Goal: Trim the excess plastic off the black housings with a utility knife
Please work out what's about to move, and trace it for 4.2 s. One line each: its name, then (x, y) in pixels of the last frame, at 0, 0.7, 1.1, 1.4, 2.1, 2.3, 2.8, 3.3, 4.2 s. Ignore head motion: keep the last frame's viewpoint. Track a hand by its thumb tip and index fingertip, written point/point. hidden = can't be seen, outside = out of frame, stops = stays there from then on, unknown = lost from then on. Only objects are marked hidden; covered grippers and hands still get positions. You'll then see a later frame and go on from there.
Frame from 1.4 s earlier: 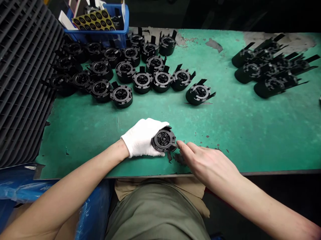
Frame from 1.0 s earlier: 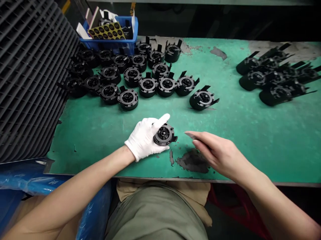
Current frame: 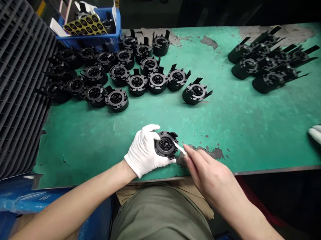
black round plastic housing: (166, 145) (166, 144) (166, 145) (168, 142) (171, 144) (171, 144) (171, 145) (175, 147) (175, 146)
silver utility knife: (183, 151) (178, 148) (180, 147) (195, 140) (187, 148) (187, 148) (188, 150) stops
left hand: (176, 162)/(159, 138) (171, 155)/(161, 138) (170, 154)/(162, 136) (163, 157)/(174, 125) (168, 163)/(183, 127) (168, 163)/(183, 126) (168, 161)/(182, 126) (169, 159)/(185, 132) (173, 157)/(183, 135)
right hand: (186, 159)/(182, 145) (189, 158)/(183, 147) (191, 157)/(184, 146) (202, 146)/(193, 138) (192, 153)/(189, 145) (194, 152)/(190, 145) unknown

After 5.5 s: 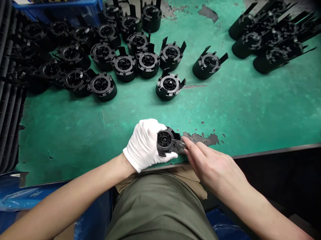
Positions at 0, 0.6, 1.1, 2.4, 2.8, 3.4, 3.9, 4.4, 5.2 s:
black round plastic housing: (166, 141) (166, 141) (165, 140) (164, 131) (164, 131) (165, 132) (166, 132) (164, 130) (162, 130)
silver utility knife: (182, 144) (181, 143) (180, 143) (182, 135) (180, 135) (182, 135) (181, 136) (185, 128) (176, 132)
left hand: (182, 156)/(167, 134) (179, 156)/(168, 133) (179, 158)/(165, 134) (169, 148)/(167, 115) (170, 149)/(167, 116) (166, 149)/(173, 117) (167, 143)/(174, 118) (169, 148)/(165, 116) (171, 147)/(162, 118)
right hand: (188, 152)/(184, 138) (209, 153)/(187, 139) (205, 153)/(187, 144) (189, 141)/(185, 130) (198, 143)/(187, 136) (200, 145)/(188, 136) (210, 144)/(189, 134) (196, 134)/(188, 128) (187, 138)/(180, 132)

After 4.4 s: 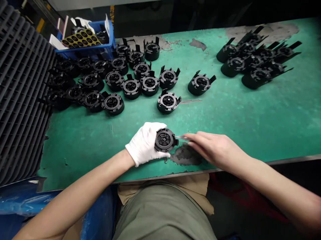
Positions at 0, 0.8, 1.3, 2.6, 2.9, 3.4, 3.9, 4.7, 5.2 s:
black round plastic housing: (165, 140) (164, 141) (163, 140) (167, 139) (167, 140) (167, 140) (167, 140) (167, 140) (155, 146)
silver utility knife: (184, 139) (176, 142) (174, 140) (182, 142) (180, 142) (180, 141) (181, 143) (180, 142) (169, 146)
left hand: (170, 157)/(165, 128) (172, 156)/(163, 129) (169, 154)/(163, 129) (166, 158)/(179, 122) (167, 159)/(179, 123) (167, 160)/(180, 125) (168, 160)/(179, 125) (167, 160)/(178, 126) (171, 163)/(152, 135)
right hand: (194, 144)/(186, 139) (185, 147)/(179, 142) (186, 144)/(179, 139) (189, 145)/(183, 139) (194, 143)/(186, 142) (190, 139)/(183, 139) (196, 143)/(185, 141) (189, 140)/(186, 141) (179, 148)/(170, 139)

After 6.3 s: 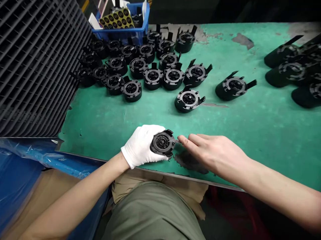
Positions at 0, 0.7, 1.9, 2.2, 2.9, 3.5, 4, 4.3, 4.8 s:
silver utility knife: (177, 141) (176, 141) (180, 143) (180, 143) (179, 142) (177, 140) (184, 139) (186, 141) (179, 143)
left hand: (170, 160)/(167, 132) (169, 159)/(166, 131) (171, 160)/(166, 122) (172, 161)/(166, 124) (173, 160)/(167, 127) (173, 159)/(168, 127) (167, 155)/(173, 123) (157, 148)/(174, 124) (170, 156)/(170, 128)
right hand: (200, 144)/(181, 138) (200, 142)/(181, 137) (192, 148)/(183, 139) (194, 146)/(184, 140) (197, 143)/(184, 139) (195, 142)/(183, 137) (200, 141)/(185, 132) (192, 145)/(187, 138) (198, 144)/(186, 142)

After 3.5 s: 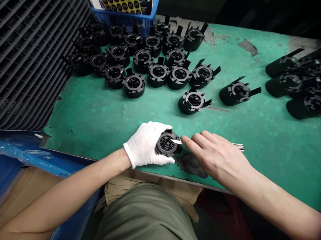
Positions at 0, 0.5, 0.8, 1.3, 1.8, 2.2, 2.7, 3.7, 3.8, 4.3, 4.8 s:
black round plastic housing: (168, 144) (169, 143) (168, 143) (168, 143) (170, 144) (170, 143) (169, 144) (169, 142) (169, 142) (179, 134) (158, 118)
silver utility knife: (179, 142) (188, 142) (188, 144) (182, 145) (183, 146) (186, 144) (185, 143) (202, 134) (197, 130) (227, 138) (227, 138)
left hand: (174, 162)/(170, 128) (168, 157)/(176, 125) (159, 150)/(179, 126) (170, 158)/(173, 129) (170, 154)/(174, 133) (170, 157)/(174, 129) (171, 156)/(174, 132) (173, 163)/(167, 123) (176, 161)/(166, 125) (175, 153)/(166, 114) (108, 124)/(98, 111)
right hand: (198, 145)/(186, 140) (204, 145)/(190, 135) (195, 149)/(190, 141) (202, 148)/(189, 145) (198, 146)/(194, 149) (196, 147)/(191, 145) (197, 146)/(191, 146) (204, 142)/(194, 136) (207, 139)/(196, 128) (199, 137)/(187, 108) (154, 128)/(152, 98)

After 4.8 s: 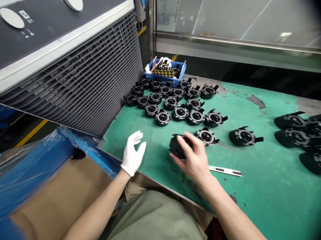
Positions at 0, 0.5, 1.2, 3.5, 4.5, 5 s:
black round plastic housing: (178, 147) (170, 150) (174, 152) (176, 148) (174, 153) (175, 153)
silver utility knife: (225, 171) (225, 171) (213, 170) hidden (201, 159) (207, 162)
left hand: (144, 142)/(139, 132) (177, 162)/(167, 131) (175, 167)/(175, 138) (181, 164)/(177, 143) (174, 166)/(177, 140) (174, 169)/(176, 141)
right hand: (174, 152)/(177, 135) (182, 159)/(178, 146) (214, 171)/(218, 175) unknown

